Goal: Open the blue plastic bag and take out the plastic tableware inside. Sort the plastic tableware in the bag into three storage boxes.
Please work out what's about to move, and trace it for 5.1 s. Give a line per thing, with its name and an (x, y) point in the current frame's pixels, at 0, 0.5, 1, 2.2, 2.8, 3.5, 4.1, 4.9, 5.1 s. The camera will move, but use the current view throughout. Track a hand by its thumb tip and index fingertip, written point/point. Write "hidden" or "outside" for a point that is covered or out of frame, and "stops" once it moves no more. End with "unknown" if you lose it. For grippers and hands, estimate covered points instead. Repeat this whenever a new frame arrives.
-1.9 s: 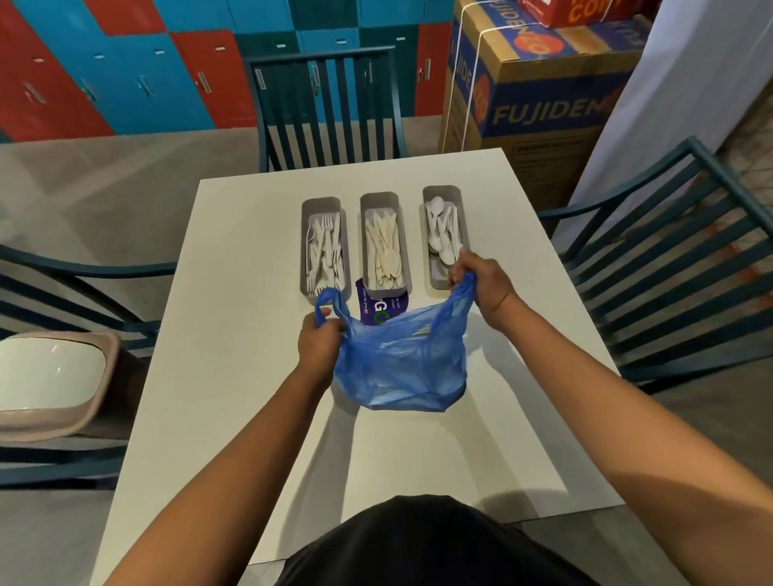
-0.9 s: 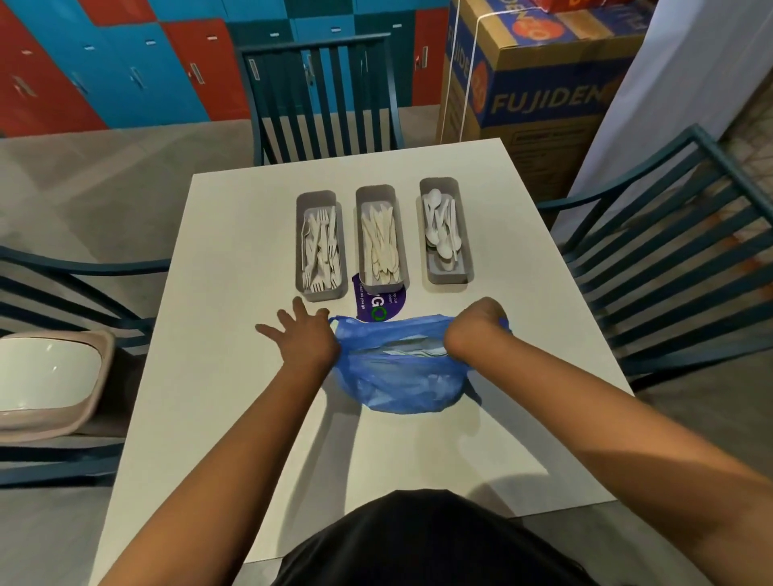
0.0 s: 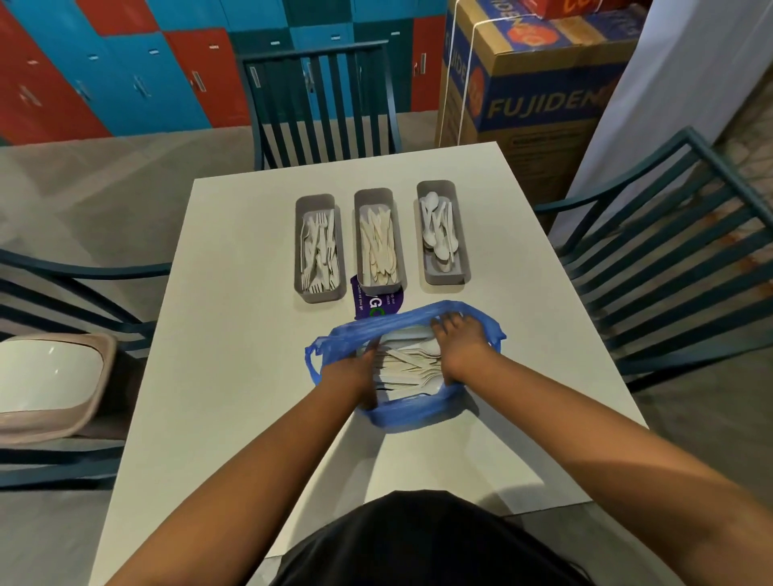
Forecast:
bunch of white plastic cutlery: hidden hidden (423, 369) (417, 365) (411, 359) (391, 316) (389, 323) (384, 316) (383, 315)
white plastic spoon: hidden hidden hidden hidden hidden (403, 308) (394, 299) (394, 297) (400, 291)
left hand: (361, 402)/(377, 331) (424, 393)/(426, 336) (417, 398)/(407, 353) (411, 385)/(412, 360) (412, 382)/(412, 364) (408, 309)/(414, 314) (400, 290)/(409, 300) (394, 294)/(399, 296) (395, 295)/(402, 293)
right hand: (447, 377)/(434, 312) (454, 384)/(438, 316) (455, 381)/(444, 315) (451, 375)/(442, 310) (453, 370)/(440, 309) (434, 341)/(425, 317) (390, 329)/(410, 328) (395, 318)/(400, 312) (401, 313)/(409, 315)

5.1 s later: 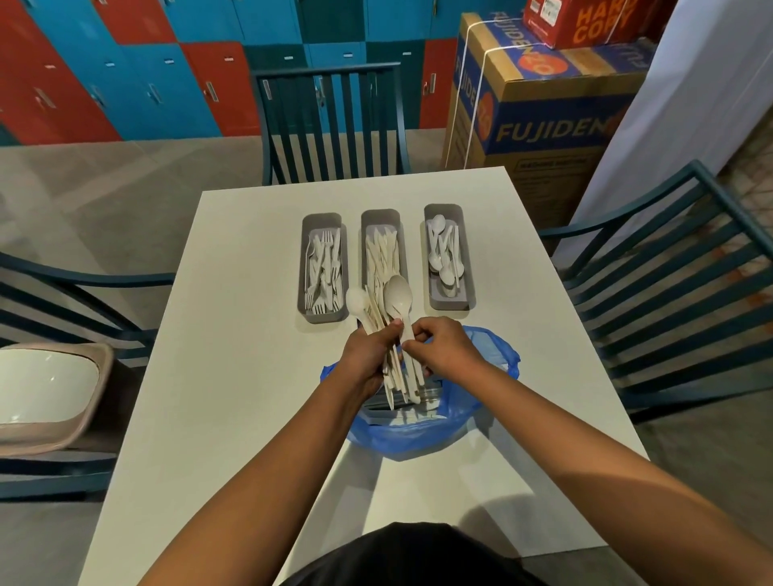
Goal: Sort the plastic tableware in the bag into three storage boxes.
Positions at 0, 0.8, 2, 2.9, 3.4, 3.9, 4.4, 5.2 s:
bunch of white plastic cutlery: (386, 344) (381, 295) (382, 292) (384, 303) (379, 303) (384, 309) stops
white plastic spoon: (405, 321) (449, 270) (434, 252) stops
white plastic spoon: hidden (393, 272) (395, 269) (456, 263) (455, 249) hidden hidden hidden
white plastic spoon: hidden hidden hidden hidden (384, 280) (431, 261) (450, 254) (447, 254)
left hand: (400, 324)/(406, 322) (395, 278)/(400, 281) (396, 275)/(396, 280) (395, 286)/(399, 289) (390, 278)/(397, 287) (389, 284)/(394, 289) (393, 287)/(394, 294) (385, 276)/(400, 293)
right hand: (404, 343)/(413, 347) (453, 286)/(452, 291) (389, 290)/(392, 296) (454, 272)/(459, 277) (393, 283)/(399, 298) (423, 283)/(437, 290) (447, 269)/(458, 270) (381, 290)/(391, 301)

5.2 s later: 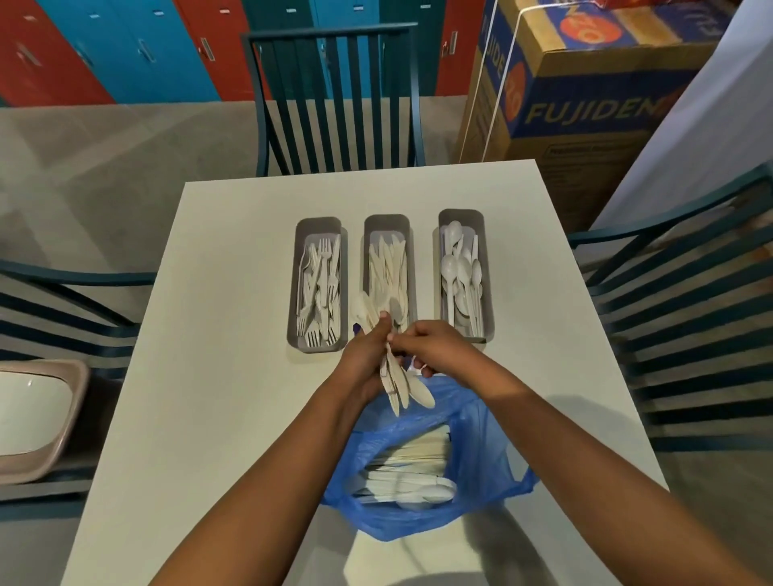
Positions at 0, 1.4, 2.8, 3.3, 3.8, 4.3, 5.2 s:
bunch of white plastic cutlery: (389, 354) (354, 354) (296, 352) (288, 351) (313, 351) (320, 360) (327, 358)
white plastic knife: (396, 360) (404, 321) hidden hidden hidden hidden hidden
white plastic fork: hidden hidden (337, 306) (312, 292) hidden hidden hidden
white plastic knife: hidden hidden hidden hidden (339, 327) (390, 300) hidden
white plastic spoon: hidden hidden hidden hidden hidden (319, 334) (369, 299)
left hand: (390, 313)/(407, 329) (368, 324)/(374, 331) (297, 336)/(299, 334) (290, 333)/(298, 332) (324, 336)/(330, 333) (327, 344)/(331, 336) (333, 332)/(340, 331)
right hand: (384, 336)/(396, 348) (408, 317)/(404, 316) (347, 317)/(343, 317) (312, 304)/(314, 311) (344, 294)/(345, 302) (402, 277)/(393, 279) (371, 284)/(372, 286)

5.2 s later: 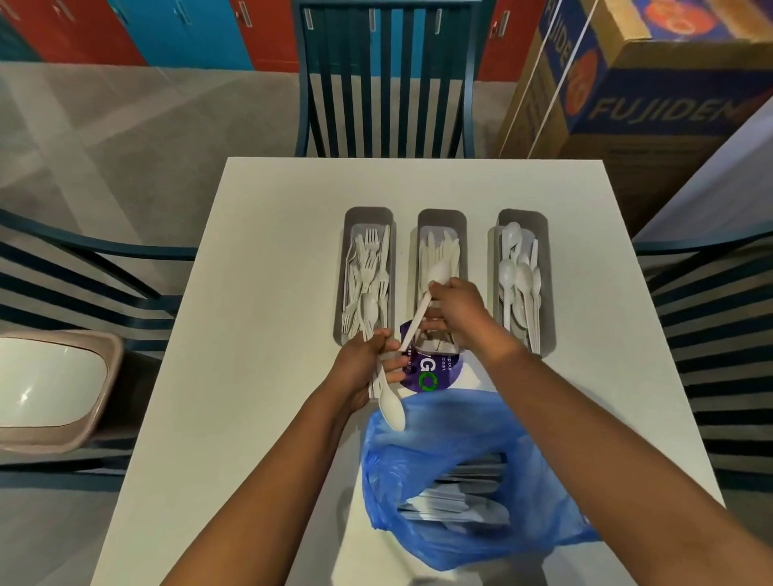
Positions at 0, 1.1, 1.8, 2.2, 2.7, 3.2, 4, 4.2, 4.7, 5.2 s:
blue plastic bag: (469, 477) (469, 477) (469, 477) (469, 477) (469, 477) (469, 477) (469, 477) (469, 477) (469, 477) (479, 456)
bunch of white plastic cutlery: (379, 362) (428, 326) (450, 330) (451, 331) hidden hidden hidden hidden hidden hidden
white plastic spoon: (426, 302) (523, 302) (523, 302) hidden hidden hidden hidden hidden hidden hidden
white plastic spoon: (388, 396) (443, 373) (551, 309) (554, 306) (554, 306) hidden hidden hidden hidden hidden
white plastic spoon: hidden hidden hidden hidden (475, 302) (540, 293) (532, 282) stops
white plastic spoon: hidden hidden hidden hidden (441, 312) (503, 321) (525, 285) (527, 284) hidden hidden
left hand: (386, 335)/(395, 335) (436, 314)/(445, 308) (447, 337)/(465, 332) (452, 335)/(463, 336) (447, 321)/(459, 317) (489, 340)/(492, 343) (524, 291)/(507, 290) (521, 296)/(510, 301) (515, 421)/(552, 432) (478, 515)/(482, 443)
right hand: (430, 286)/(429, 288) (437, 366)/(443, 369) (557, 323)/(551, 319) (488, 329)/(491, 343) (473, 356)/(487, 371) (542, 339)/(550, 356) (529, 314)/(543, 328) (539, 314)/(567, 334) (539, 358)/(541, 361) (504, 507)/(497, 440)

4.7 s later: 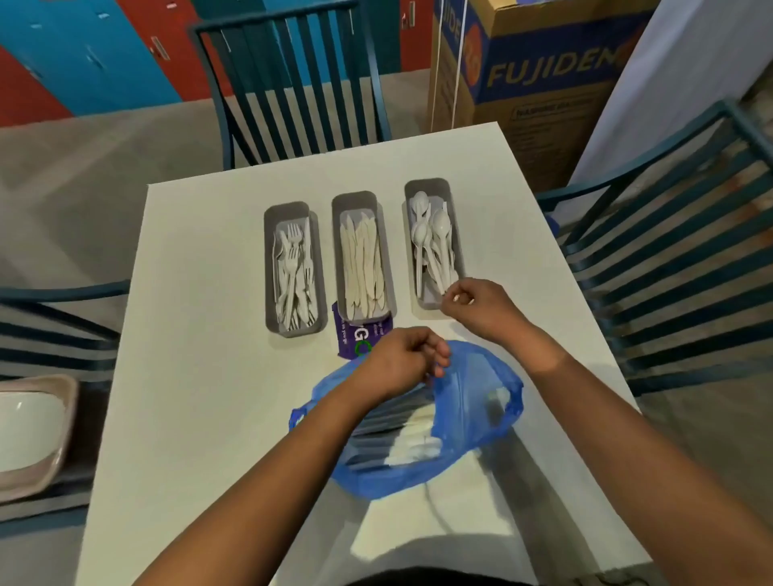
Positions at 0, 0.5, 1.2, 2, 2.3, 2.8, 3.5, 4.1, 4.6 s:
blue plastic bag: (411, 417) (419, 410) (417, 408) (415, 405) (417, 400) (428, 413) (425, 423) stops
bunch of white plastic cutlery: hidden hidden (424, 415) (421, 437) (419, 420) (375, 373) (378, 371) (369, 312) (365, 318)
white plastic spoon: hidden hidden hidden hidden hidden hidden (386, 334) (441, 266) (437, 237)
left hand: (418, 361)/(443, 360) (414, 455)/(411, 392) (418, 455)/(412, 407) (407, 459)/(407, 430) (421, 433)/(419, 415) (381, 346)/(387, 337) (378, 345)/(388, 343) (373, 285)/(380, 288) (373, 289)/(382, 294)
right hand: (439, 304)/(443, 307) (441, 444)/(430, 388) (448, 430)/(441, 404) (449, 451)/(439, 417) (464, 445)/(457, 420) (416, 370)/(415, 391) (399, 369)/(403, 376) (443, 281)/(451, 295) (436, 257)/(444, 274)

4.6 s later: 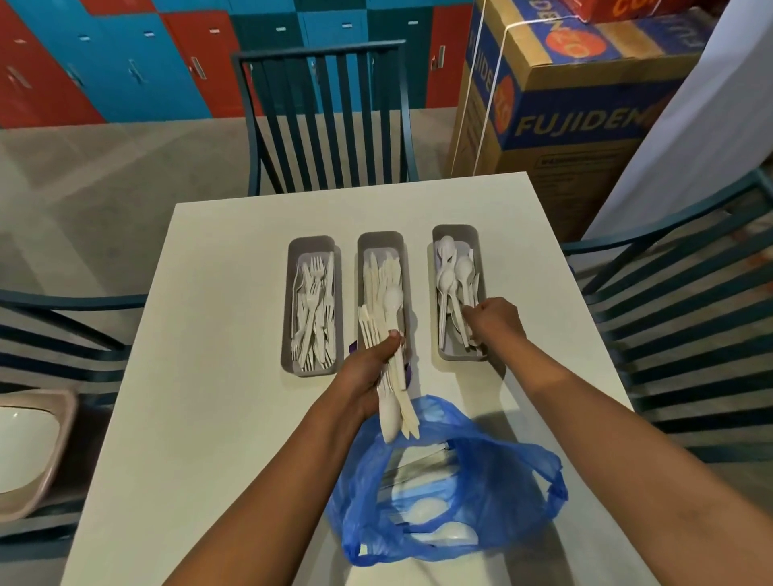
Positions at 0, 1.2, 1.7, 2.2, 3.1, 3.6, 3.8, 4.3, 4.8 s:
bunch of white plastic cutlery: (389, 367) (394, 365) (391, 354) (392, 359) (356, 392) (298, 378) (292, 372) (296, 360) (322, 344)
white plastic spoon: (395, 324) (467, 285) (465, 278) hidden hidden hidden hidden hidden hidden
white plastic knife: hidden hidden hidden hidden (402, 352) (373, 318) (358, 312) hidden hidden
white plastic spoon: hidden hidden hidden hidden (366, 388) (311, 381) (309, 379) (318, 365) (396, 332)
left hand: (400, 337)/(408, 344) (398, 318)/(402, 338) (389, 322)/(405, 325) (386, 323)/(404, 328) (356, 354)/(369, 358) (304, 343)/(315, 346) (297, 342)/(305, 343) (297, 331)/(305, 328) (331, 315)/(333, 319)
right hand: (463, 307)/(471, 325) (453, 279)/(463, 277) (426, 288)/(435, 307) (404, 366)/(407, 376) (417, 368)/(414, 371) (369, 325)/(386, 321) (309, 363)/(312, 377) (308, 372)/(314, 356) (398, 339)/(395, 336)

